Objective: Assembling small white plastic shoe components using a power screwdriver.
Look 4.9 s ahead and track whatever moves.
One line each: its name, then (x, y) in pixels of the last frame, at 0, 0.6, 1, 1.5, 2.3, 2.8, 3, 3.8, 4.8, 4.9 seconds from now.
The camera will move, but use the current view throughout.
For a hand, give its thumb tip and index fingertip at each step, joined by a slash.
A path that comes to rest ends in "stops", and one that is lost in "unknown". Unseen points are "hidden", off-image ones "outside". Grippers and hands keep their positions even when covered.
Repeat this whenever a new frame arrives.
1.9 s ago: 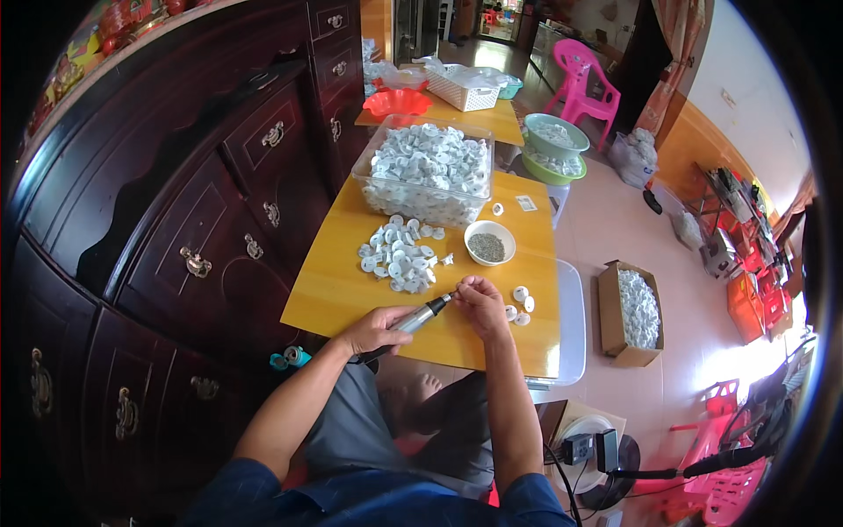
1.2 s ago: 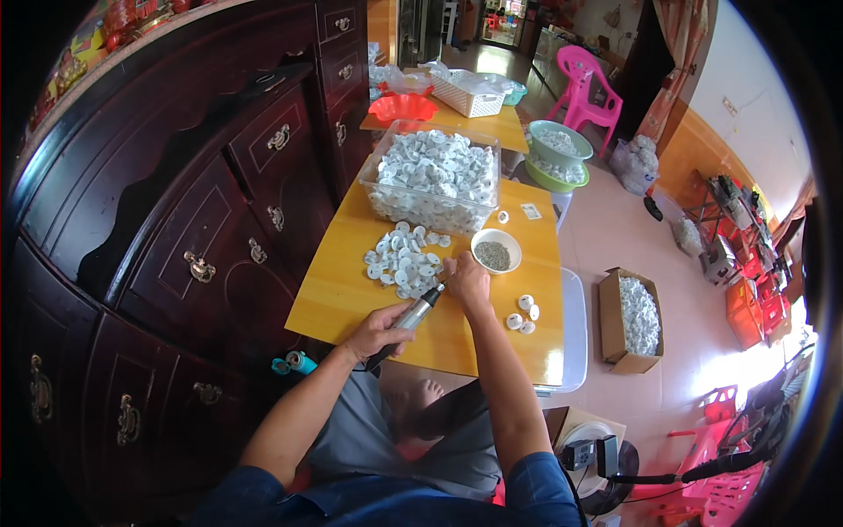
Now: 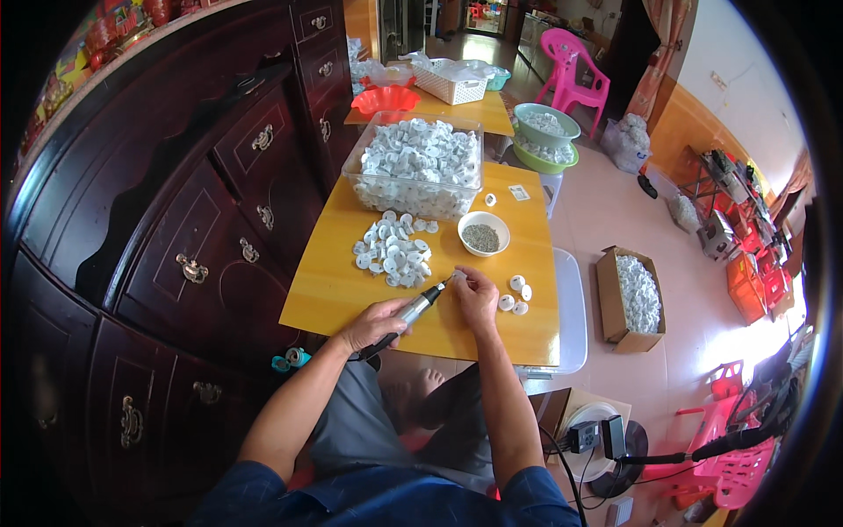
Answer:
silver power screwdriver: (411, 312) (410, 313) (411, 312) (411, 312) (334, 254) (374, 244) (391, 260) (354, 284) (344, 294) (344, 309)
round white plastic component: (461, 275) (459, 278) (457, 279) (460, 279) (495, 300) stops
pile of white plastic components: (394, 249) (394, 249) (394, 249) (394, 249) (394, 249) (396, 265) (408, 283) (421, 289) stops
left hand: (406, 321)/(420, 303) (410, 321)/(420, 303) (409, 320)/(419, 305) (410, 322)/(422, 303) (335, 275)/(330, 241) (364, 261)/(374, 233) (380, 278)/(391, 246) (361, 304)/(360, 277) (353, 314)/(349, 281) (350, 333)/(348, 295)
right hand: (457, 278)/(460, 269) (454, 280)/(458, 270) (453, 283)/(456, 272) (459, 282)/(462, 273) (428, 241)/(441, 225) (414, 236)/(424, 223) (424, 248)/(431, 234) (474, 230)/(474, 230) (479, 225)/(479, 222) (481, 220)/(482, 217)

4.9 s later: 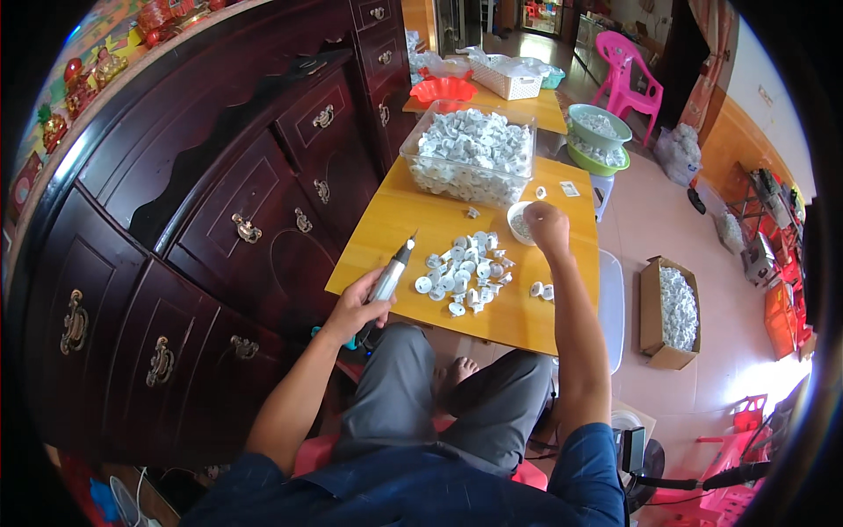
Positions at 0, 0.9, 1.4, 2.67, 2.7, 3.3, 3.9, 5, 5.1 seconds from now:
silver power screwdriver: (387, 282) (429, 385) (433, 392) (442, 389) (442, 387) (429, 370) (441, 383) (445, 390) (444, 392)
round white plastic component: hidden hidden hidden hidden hidden (488, 305) (513, 333) (504, 341) (502, 345)
left hand: (391, 305)/(393, 270) (423, 412)/(438, 369) (424, 419)/(439, 375) (434, 416)/(450, 374) (435, 415)/(449, 372) (429, 394)/(433, 350) (437, 409)/(440, 361) (441, 416)/(444, 372) (441, 417)/(444, 373)
right hand: (527, 211)/(528, 209) (486, 339)/(485, 337) (492, 343)/(493, 342) (515, 336)/(510, 321) (518, 328)/(512, 315) (482, 300)/(489, 296) (516, 330)/(510, 324) (500, 342)/(500, 329) (498, 344)/(499, 331)

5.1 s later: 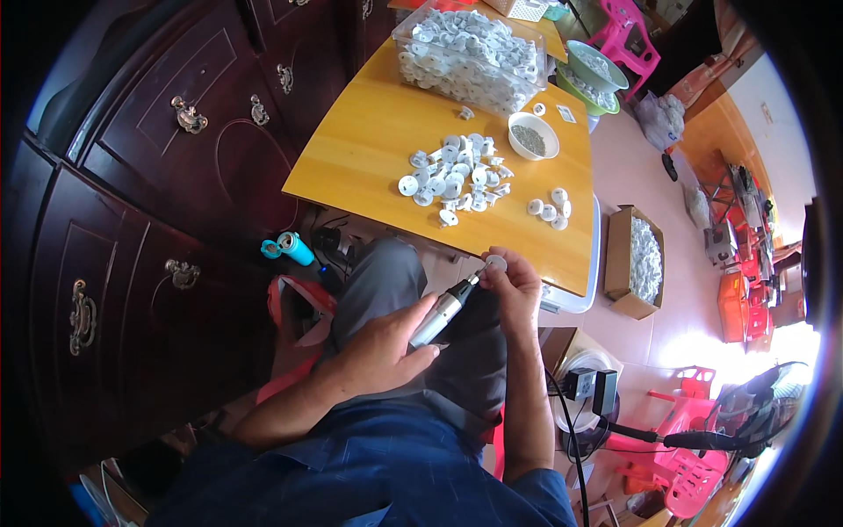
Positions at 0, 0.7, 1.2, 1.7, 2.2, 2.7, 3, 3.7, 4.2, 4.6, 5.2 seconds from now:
silver power screwdriver: (436, 319) (437, 316) (435, 317) (435, 317) (437, 318) (436, 316) (444, 318) (430, 306) stops
round white plastic component: (495, 265) (493, 265) (492, 266) (494, 266) (494, 265) (491, 264) (501, 260) (569, 190) hidden hidden hidden
left hand: (433, 350)/(435, 295) (435, 347)/(434, 292) (430, 346)/(436, 297) (435, 343)/(443, 300) (435, 342)/(448, 306) (433, 333)/(447, 306) (435, 338)/(451, 307) (429, 333)/(438, 297) (421, 335)/(431, 294) stops
right hand: (492, 264)/(492, 249) (488, 266)/(487, 252) (487, 269)/(487, 255) (488, 268)/(488, 254) (488, 268)/(489, 254) (484, 268)/(485, 253) (495, 263)/(496, 247) (562, 186)/(561, 176) (524, 131)/(527, 135) (525, 156)/(521, 153) (524, 155)/(524, 152)

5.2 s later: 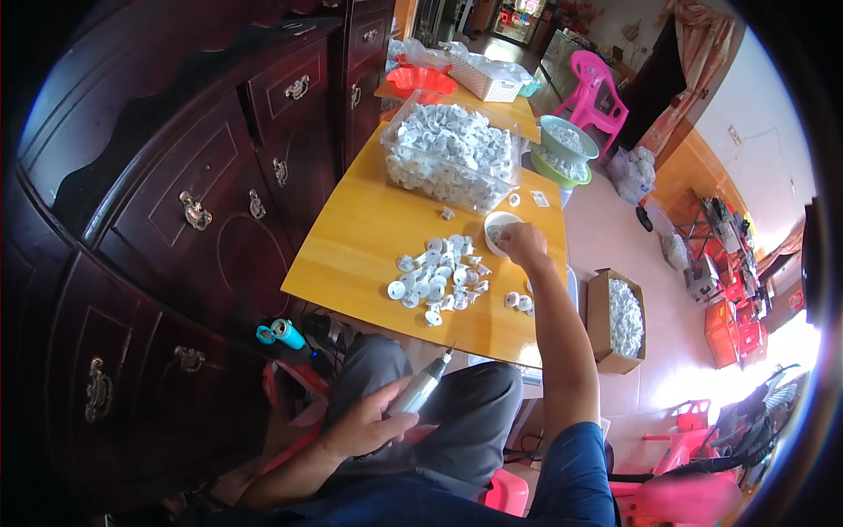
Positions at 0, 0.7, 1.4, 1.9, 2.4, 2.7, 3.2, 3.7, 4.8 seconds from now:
silver power screwdriver: (416, 393) (416, 392) (416, 388) (421, 394) (422, 396) (416, 386) (398, 369) (398, 372) (420, 397)
round white plastic component: hidden hidden (433, 316) (433, 316) (433, 316) (433, 316) (437, 312) (439, 324) (467, 347)
left hand: (414, 421)/(419, 385) (417, 418)/(422, 381) (417, 417)/(421, 378) (420, 421)/(423, 382) (419, 421)/(428, 384) (418, 414)/(416, 372) (405, 394)/(400, 355) (404, 397)/(403, 358) (421, 422)/(420, 384)
right hand: (502, 245)/(502, 241) (513, 230)/(512, 226) (476, 328)/(476, 327) (472, 335)/(472, 333) (474, 339)/(473, 336) (470, 329)/(462, 315) (433, 312)/(447, 305) (436, 323)/(438, 314) (460, 348)/(461, 333)

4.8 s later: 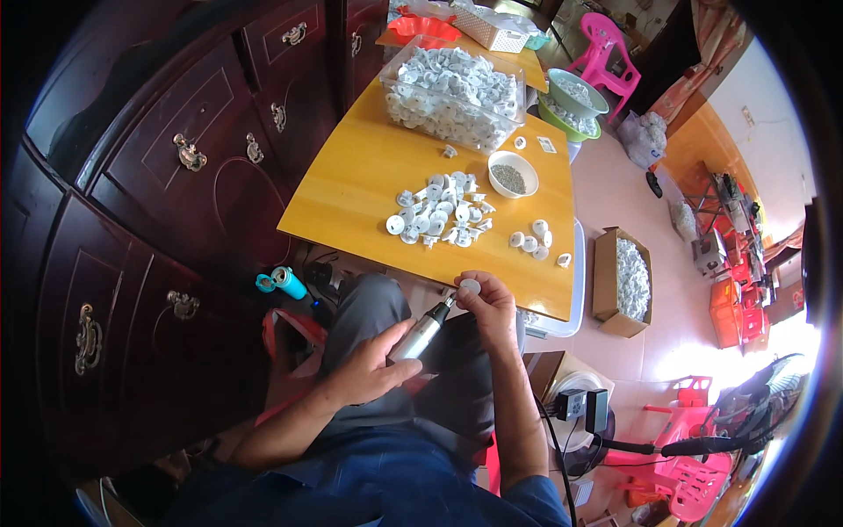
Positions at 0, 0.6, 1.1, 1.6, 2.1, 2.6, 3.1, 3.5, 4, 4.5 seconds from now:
round white plastic component: (469, 287) (468, 288) (474, 282) (491, 268) (491, 268) (491, 268) (491, 268) (498, 273) (474, 290) (473, 291)
right hand: (462, 290)/(462, 274) (461, 292)/(461, 276) (468, 287)/(469, 271) (495, 275)/(500, 254) (471, 279)/(463, 278) (480, 283)/(470, 289) (501, 271)/(507, 262) (491, 272)/(496, 263) (469, 294)/(472, 279) (470, 297)/(472, 282)

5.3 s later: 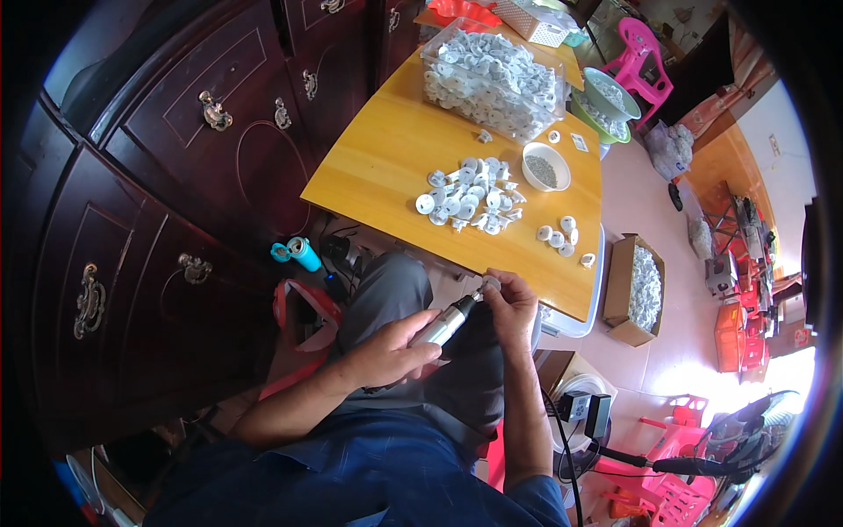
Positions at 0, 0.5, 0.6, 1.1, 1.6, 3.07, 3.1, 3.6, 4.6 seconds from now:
round white plastic component: (491, 283) (488, 284) (488, 284) (553, 262) hidden hidden hidden hidden hidden
left hand: (440, 350)/(445, 315) (442, 348)/(450, 316) (441, 347)/(449, 317) (447, 368)/(455, 331) (446, 362)/(452, 321) (438, 354)/(445, 315) (436, 352)/(443, 313) (429, 343)/(438, 306) (438, 355)/(443, 315)
right hand: (485, 286)/(489, 272) (482, 286)/(486, 273) (481, 286)/(485, 273) (554, 263)/(559, 249) (547, 171)/(547, 171) (542, 175)/(543, 175) (538, 179)/(539, 179) (498, 256)/(499, 253) (494, 274)/(494, 270)

